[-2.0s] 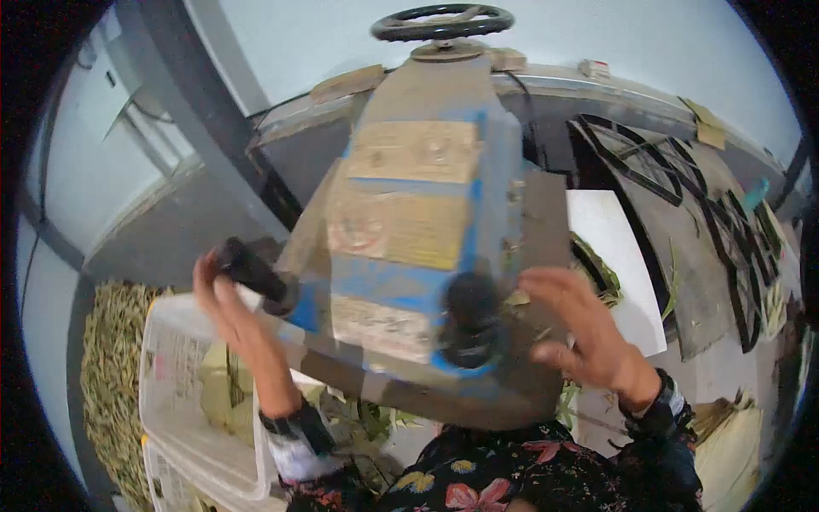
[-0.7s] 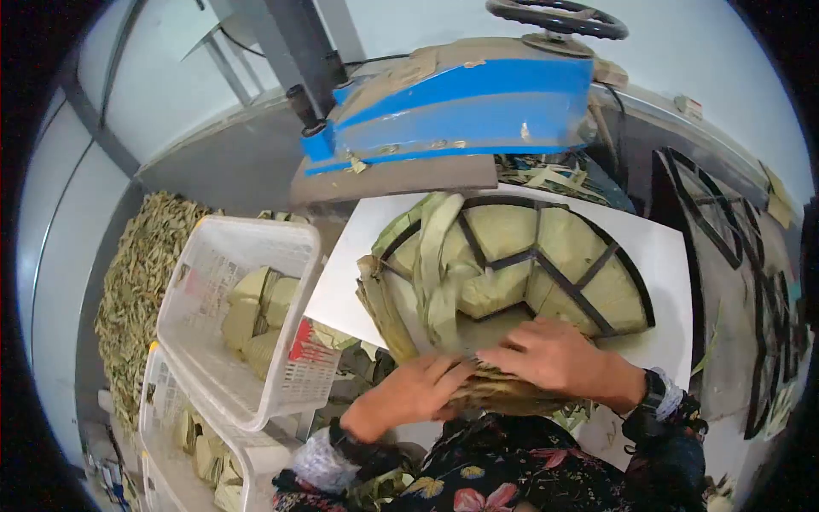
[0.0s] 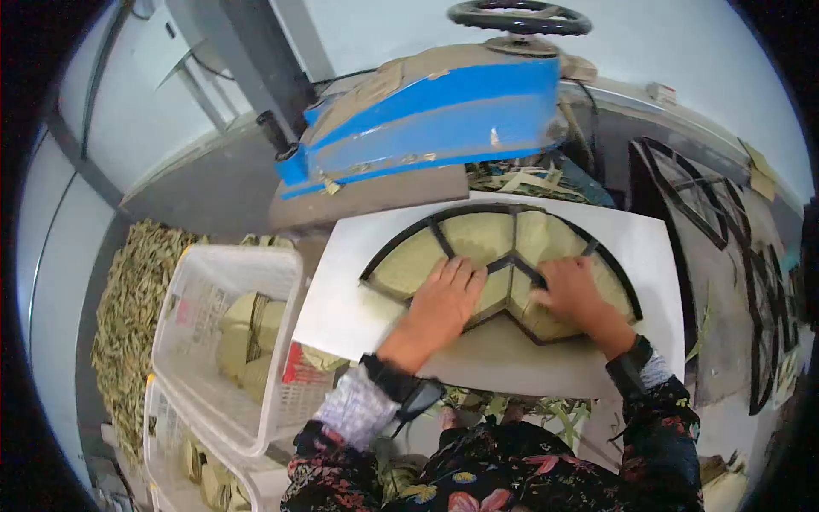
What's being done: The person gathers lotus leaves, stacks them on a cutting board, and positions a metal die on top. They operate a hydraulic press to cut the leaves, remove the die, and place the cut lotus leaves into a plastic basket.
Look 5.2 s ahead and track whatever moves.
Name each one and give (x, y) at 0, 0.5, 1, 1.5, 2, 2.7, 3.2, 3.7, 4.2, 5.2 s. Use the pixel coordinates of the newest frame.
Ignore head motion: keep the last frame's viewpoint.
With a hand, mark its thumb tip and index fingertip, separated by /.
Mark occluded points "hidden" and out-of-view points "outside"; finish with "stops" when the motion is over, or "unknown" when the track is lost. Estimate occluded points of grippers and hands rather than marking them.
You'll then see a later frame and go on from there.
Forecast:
black fan-shaped metal cutting die: (509, 266) (505, 310) (531, 284) (698, 301) (708, 301) hidden hidden hidden (716, 311) (716, 311)
stack of cut lotus leaf pieces: (505, 262) (505, 309) (509, 316) (554, 319) (438, 287) (414, 339) (233, 341) (236, 361) hidden hidden
stack of whole folded lotus leaves: hidden hidden hidden hidden hidden hidden hidden hidden outside (676, 508)
left hand: (467, 296)/(481, 267) (456, 337)/(485, 333) (526, 473)/(559, 455) (552, 384)/(566, 356) (407, 349)/(396, 327) (399, 383)/(412, 372) (234, 385)/(228, 369) (242, 383)/(240, 381) (297, 369)/(293, 347) (697, 502)/(705, 475)
right hand: (540, 288)/(547, 268) (534, 337)/(536, 333) (594, 330)/(603, 309) (722, 343)/(731, 332) (726, 331)/(738, 316) (452, 299)/(450, 264) (479, 384)/(477, 375) (544, 499)/(548, 495) outside outside

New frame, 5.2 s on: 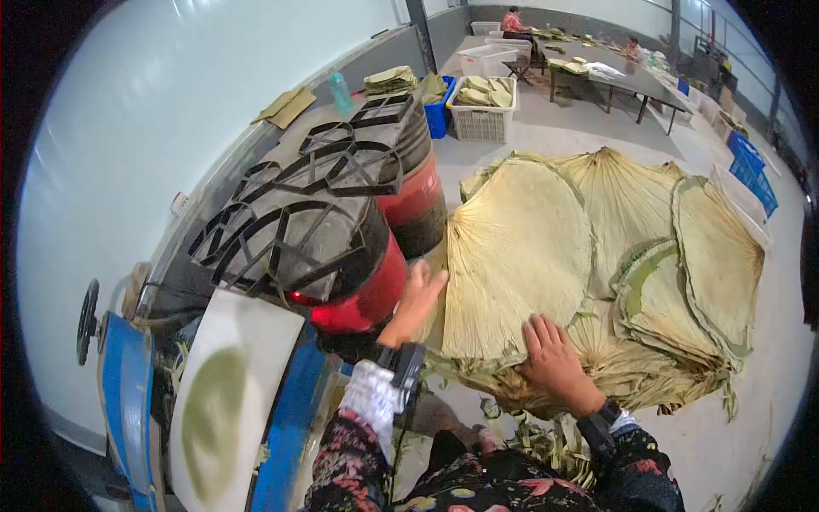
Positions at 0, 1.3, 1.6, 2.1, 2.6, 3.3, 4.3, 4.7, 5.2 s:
stack of whole folded lotus leaves: (514, 262) (511, 279) (527, 260) (523, 244) (386, 167) (388, 342) (201, 423) (184, 335) (231, 463)
left hand: (443, 274)/(423, 262) (531, 279)/(532, 251) (473, 238)/(476, 230) (496, 233)/(498, 211) (349, 319)/(398, 257) (343, 433)/(331, 401) (189, 511)/(185, 494) (204, 494)/(204, 476) outside/(223, 511)
right hand: (523, 365)/(531, 323) (526, 364)/(529, 327) (521, 344)/(539, 307) (531, 311)/(569, 263) (526, 344)/(577, 218) (434, 507)/(411, 496) (205, 451)/(193, 445) (164, 398)/(168, 366) outside

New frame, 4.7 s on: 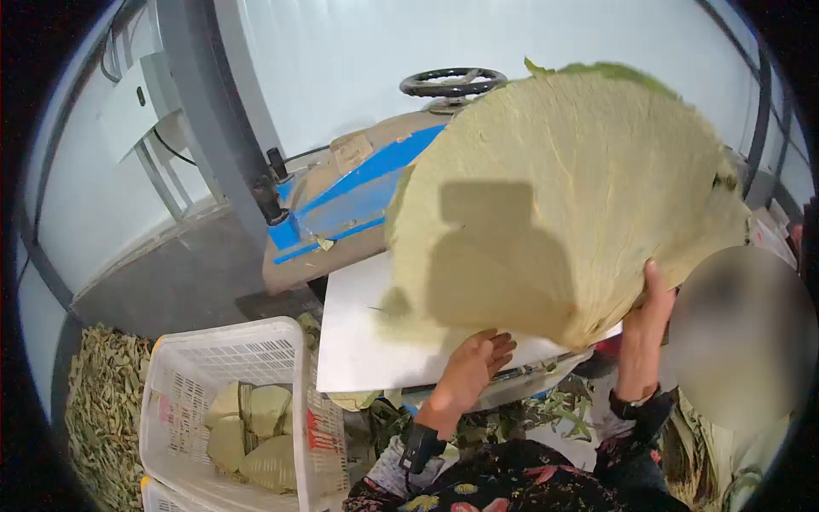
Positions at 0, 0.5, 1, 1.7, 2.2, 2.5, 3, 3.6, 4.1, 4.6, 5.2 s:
stack of whole folded lotus leaves: (563, 211) (473, 322) (473, 343) (506, 290) (536, 244) (531, 254) (518, 247) (516, 221) (526, 229) (518, 242) (499, 292)
left hand: (481, 342)/(493, 326) (473, 393)/(465, 371) (433, 411)/(426, 403) (356, 400)/(365, 363) (424, 332)/(410, 312) (422, 328)/(407, 308) (430, 329)/(416, 309) (420, 297)/(407, 281) (437, 314)/(423, 297) (411, 300)/(396, 282) (417, 301)/(401, 277)
right hand: (651, 263)/(653, 245) (473, 401)/(463, 378) (561, 388)/(542, 399) (609, 290)/(607, 268) (619, 268)/(604, 250) (617, 258)/(607, 243) (607, 254)/(592, 245) (608, 243)/(593, 234) (603, 245)/(590, 236) (608, 257)/(592, 251) (558, 295)/(554, 293)

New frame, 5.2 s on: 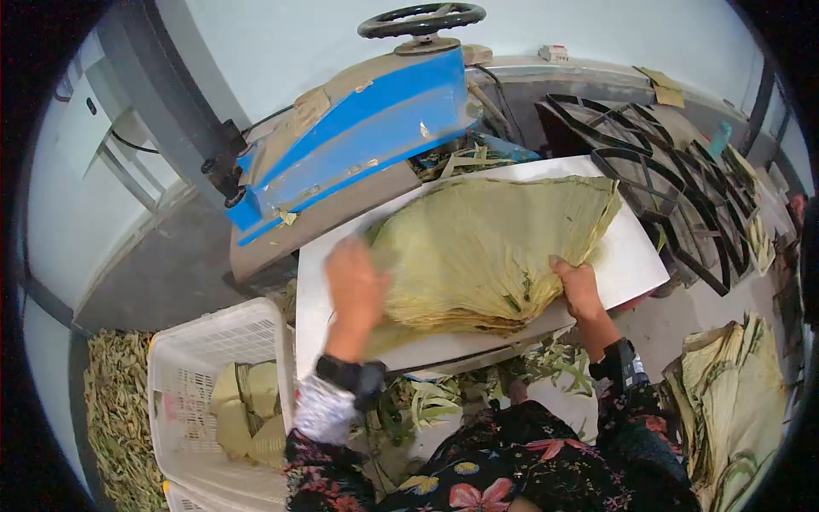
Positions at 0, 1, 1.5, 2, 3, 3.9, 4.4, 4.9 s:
black fan-shaped metal cutting die: (665, 215) (659, 206) (610, 194) (455, 246) (521, 208) (468, 240) (450, 268) (446, 277)
stack of whole folded lotus leaves: (486, 256) (487, 245) (463, 258) (439, 267) (494, 255) (458, 267) (452, 282) (452, 282)
left hand: (390, 276)/(370, 250) (524, 330)/(517, 298) (520, 331)/(517, 300) (519, 331)/(513, 301) (515, 335)/(514, 298) (504, 342)/(498, 312) (483, 356)/(486, 346) (481, 349)/(484, 336)
right hand: (555, 260)/(550, 255) (681, 229)/(686, 214) (661, 213)/(658, 198) (517, 233)/(515, 219) (506, 231)/(501, 223) (499, 251)/(492, 232) (497, 318)/(502, 305) (491, 329)/(494, 304)

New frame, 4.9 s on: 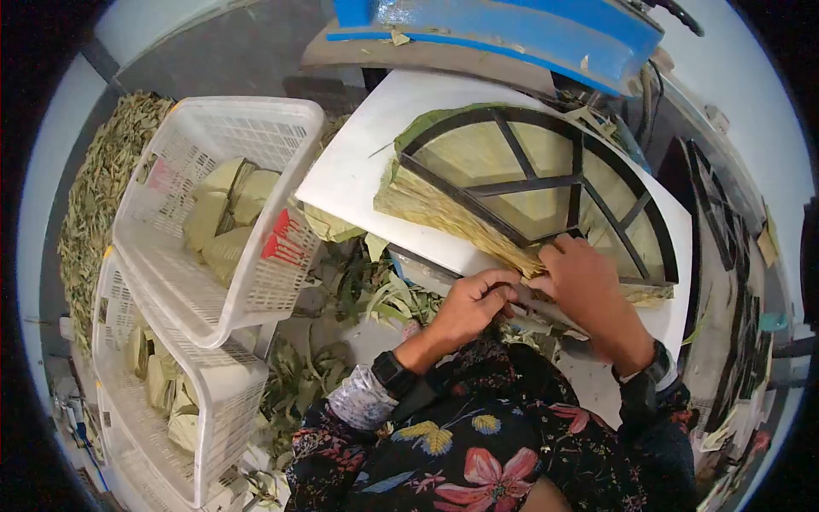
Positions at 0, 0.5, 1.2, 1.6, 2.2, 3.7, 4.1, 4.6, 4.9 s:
left hand: (507, 291)/(518, 281) (508, 264)/(513, 251) (494, 253)/(493, 243) (515, 272)/(524, 256) (507, 284)/(511, 251) (504, 315)/(519, 276) (503, 294)/(502, 257) (516, 240)/(514, 251) (517, 243)/(513, 253)
right hand: (533, 279)/(553, 258) (560, 238)/(569, 245) (555, 249)/(565, 251) (542, 277)/(555, 262) (558, 257)/(568, 254) (551, 253)/(559, 242) (551, 249)/(555, 243) (546, 252)/(554, 243) (538, 267)/(549, 253)

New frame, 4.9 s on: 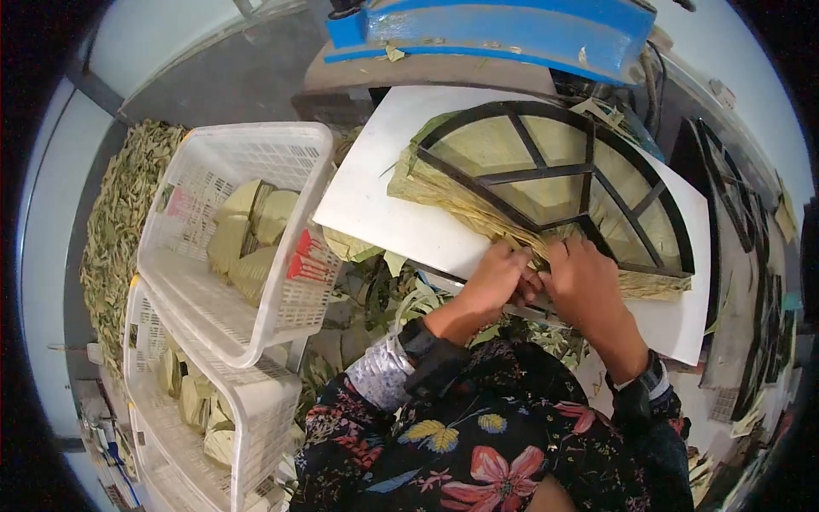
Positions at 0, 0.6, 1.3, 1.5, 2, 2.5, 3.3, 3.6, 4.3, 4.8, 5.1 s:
black fan-shaped metal cutting die: (563, 179) (566, 188) (566, 188) (570, 192) (560, 192) (560, 190) (569, 195) (571, 189) (577, 187) (571, 186) (563, 188)
stack of whole folded lotus leaves: (537, 198) (537, 197) (545, 217) (547, 217) (547, 217) (546, 217) (553, 222) (558, 219) (563, 214) (560, 211) (557, 209)
left hand: (529, 250)/(527, 260) (512, 234)/(517, 242) (572, 286)/(565, 283) (633, 298)/(648, 270) (613, 286)/(618, 266) (616, 288)/(623, 271) (619, 284)/(625, 273) (626, 278)/(637, 264) (635, 269)/(647, 259) (628, 276)/(640, 263) (613, 288)/(634, 266)
right hand: (552, 272)/(561, 258) (557, 273)/(558, 266) (593, 320)/(600, 299) (622, 333)/(634, 316) (622, 335)/(635, 317) (606, 336)/(618, 315) (600, 332)/(617, 309) (609, 323)/(625, 308) (650, 282)/(639, 280) (635, 281)/(626, 287) (635, 287)/(627, 292)

